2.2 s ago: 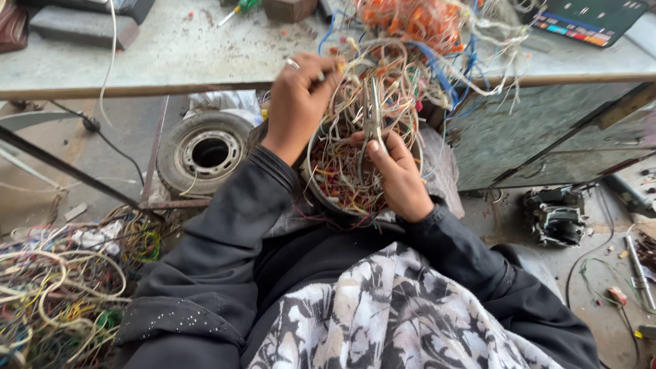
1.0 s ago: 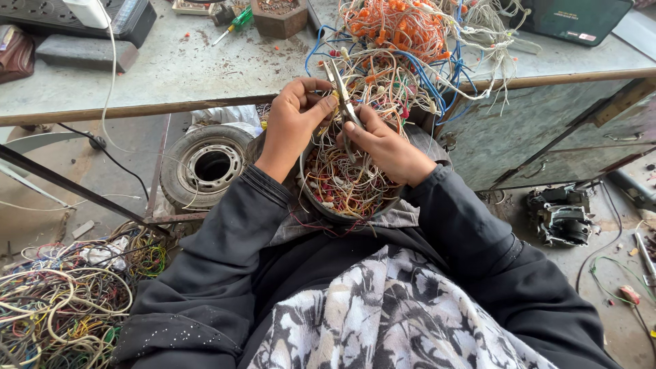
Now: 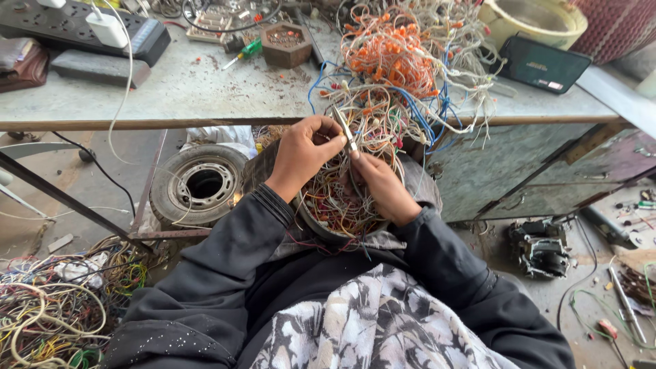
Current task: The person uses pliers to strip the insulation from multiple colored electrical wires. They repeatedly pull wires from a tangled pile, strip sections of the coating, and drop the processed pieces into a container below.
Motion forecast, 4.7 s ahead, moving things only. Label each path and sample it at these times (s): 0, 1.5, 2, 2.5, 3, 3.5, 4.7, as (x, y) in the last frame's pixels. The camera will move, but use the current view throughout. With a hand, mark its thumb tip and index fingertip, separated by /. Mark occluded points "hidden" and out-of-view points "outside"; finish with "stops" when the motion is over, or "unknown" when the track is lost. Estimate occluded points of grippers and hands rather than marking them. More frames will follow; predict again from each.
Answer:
long-nose metal pliers: (348, 139) (353, 147) (354, 151) (356, 149) (358, 151) (359, 148) (356, 159)
wire with yellow connector: (343, 137) (347, 141) (351, 149) stops
left hand: (341, 139)/(338, 133) (346, 142)/(338, 138) (350, 153)/(348, 141) (347, 151)/(350, 136) (350, 144)/(345, 136) (349, 149)/(345, 140) (346, 150)/(349, 137)
right hand: (356, 152)/(345, 169) (356, 165)/(342, 169) (364, 154)/(354, 177) (365, 157)/(364, 182) (358, 164)/(337, 171) (368, 153)/(363, 178) (361, 166)/(350, 167)

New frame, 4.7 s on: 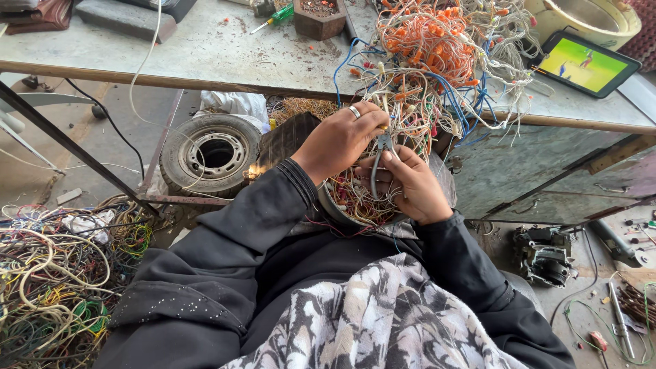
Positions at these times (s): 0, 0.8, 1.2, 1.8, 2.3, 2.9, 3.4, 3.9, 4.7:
long-nose metal pliers: (385, 144) (389, 140) (393, 140) (396, 133) (391, 144) (375, 158) (384, 156) (399, 148) (408, 144)
wire with yellow connector: (384, 128) (384, 121) (388, 121) (393, 133) (393, 136) (364, 86) (381, 98) (397, 132) (406, 134)
left hand: (377, 133)/(384, 119) (381, 128)/(383, 116) (386, 126)/(384, 116) (388, 136)/(387, 127) (375, 146)/(394, 131) (365, 94)/(365, 85) (375, 101)/(371, 95) (394, 131)/(389, 126) (399, 143)/(395, 136)
right hand: (390, 152)/(377, 152) (405, 145)/(395, 168) (399, 151)/(382, 155) (405, 145)/(388, 158) (406, 142)/(402, 174) (382, 177)/(365, 173) (387, 169)/(363, 157) (400, 164)/(387, 158) (413, 160)/(394, 167)

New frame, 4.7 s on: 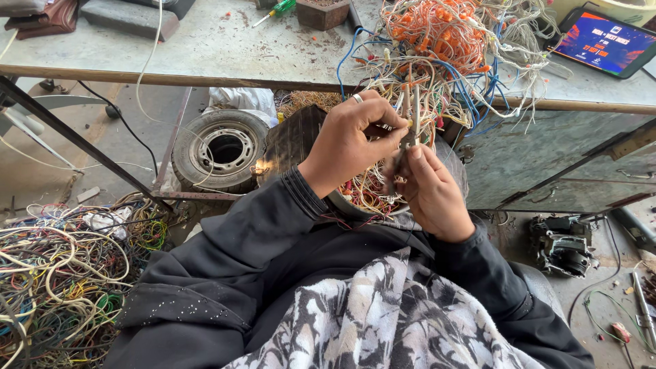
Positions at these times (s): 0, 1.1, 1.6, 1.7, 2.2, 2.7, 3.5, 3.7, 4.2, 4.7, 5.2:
long-nose metal pliers: (412, 133) (390, 152) (423, 144) (426, 144) (436, 148) (465, 150) (428, 137) (397, 147) (383, 145) (386, 139) (382, 137)
pink and white wire: hidden hidden hidden hidden hidden hidden (408, 82) (387, 86) (389, 98) (380, 129) (380, 134)
left hand: (402, 132)/(398, 125) (343, 151)/(334, 129) (327, 165)/(323, 161) (340, 148)/(335, 143) (383, 138)/(383, 132) (443, 131)/(435, 127) (400, 77)/(398, 70) (371, 84)/(371, 76) (373, 101)/(370, 95) (375, 131)/(372, 126) (375, 135)/(371, 129)
right hand: (418, 149)/(398, 158) (394, 164)/(380, 176) (420, 163)/(401, 166) (425, 162)/(405, 163) (433, 166)/(411, 155) (461, 172)/(437, 180) (429, 157)/(408, 151) (398, 162)/(386, 165) (387, 159)/(365, 156) (390, 152)/(371, 152) (380, 153)/(374, 170)

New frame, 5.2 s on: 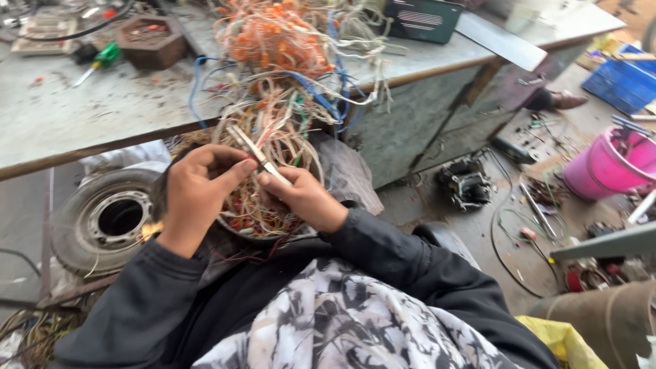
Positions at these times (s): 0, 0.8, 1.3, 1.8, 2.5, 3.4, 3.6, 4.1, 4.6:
long-nose metal pliers: (261, 162) (255, 173) (286, 154) (283, 164) (281, 166) (245, 168) (238, 170) (230, 168) (231, 165)
pink and white wire: (254, 161) (234, 178) (258, 191) hidden hidden hidden hidden hidden hidden
wire with white connector: hidden hidden hidden hidden (247, 77) (229, 157) (222, 162) (220, 169) (225, 167)
left hand: (249, 164)/(244, 159) (226, 180)/(223, 169) (243, 199)/(257, 191) (225, 140)/(227, 128) (244, 88)/(242, 74) (228, 163)/(225, 153) (220, 165)/(219, 155) (222, 173)/(219, 162) (226, 175)/(219, 169)
right hand: (264, 178)/(267, 196) (263, 195)/(240, 192) (281, 169)/(268, 165) (278, 180)/(271, 175) (280, 182)/(271, 179) (257, 186)/(241, 182) (251, 183)/(234, 184) (246, 176)/(239, 186) (245, 177)/(261, 196)

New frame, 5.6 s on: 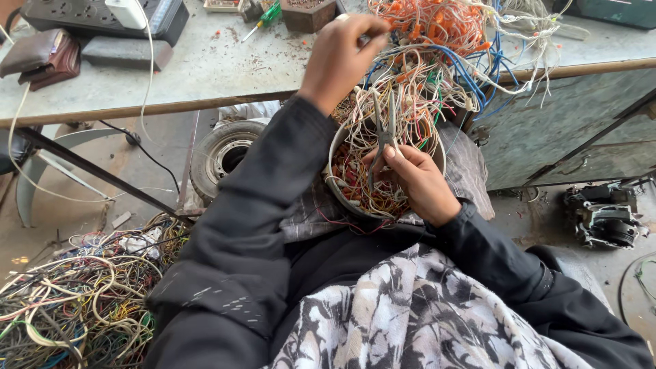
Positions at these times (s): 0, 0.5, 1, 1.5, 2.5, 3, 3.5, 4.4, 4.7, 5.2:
long-nose metal pliers: (385, 137) (384, 144) (398, 145) (515, 149) (443, 191) stops
tangled bundle of colored wires: (412, 78) (423, 71) (411, 76) (413, 88) (413, 102) (410, 92) stops
left hand: (387, 36)/(385, 26) (399, 9)/(396, 4) (411, 99)/(380, 68) (369, 98)/(362, 84) (418, 89)/(400, 59) (378, 112)/(385, 94) (379, 107)/(388, 97) (400, 85)/(372, 69) (405, 105)/(387, 92) (374, 72)/(369, 66)
right hand: (391, 149)/(370, 159) (387, 156)/(369, 165) (402, 159)/(382, 160) (513, 167)/(520, 172) (440, 60)/(428, 49) (440, 24)/(435, 13) outside/(440, 6) (448, 26)/(439, 9) (442, 84)/(419, 71) (504, 63)/(482, 58)

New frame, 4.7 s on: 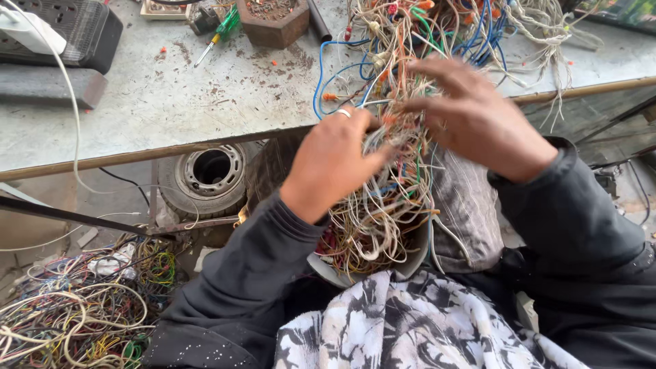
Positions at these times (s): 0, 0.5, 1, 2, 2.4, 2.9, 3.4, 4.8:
long-nose metal pliers: (435, 223) (435, 223) (435, 223) (435, 223) (435, 223) (428, 218) (493, 218) (376, 228)
tangled bundle of colored wires: (400, 118) (399, 125) (408, 132) (426, 136) (404, 154) (401, 171) (393, 147) (396, 144)
left hand: (392, 150)/(369, 129) (353, 122)/(346, 112) (381, 146)/(368, 136) (360, 195)/(376, 166) (355, 205)/(368, 196) (321, 194)/(322, 186) (299, 179)/(300, 169) (348, 176)/(346, 169)
right hand: (437, 121)/(409, 107) (513, 94)/(486, 88) (406, 148)/(385, 124) (447, 109)/(431, 77) (452, 239)/(452, 219) (451, 250)/(454, 234) (539, 252)/(534, 232) (390, 272)/(356, 257)

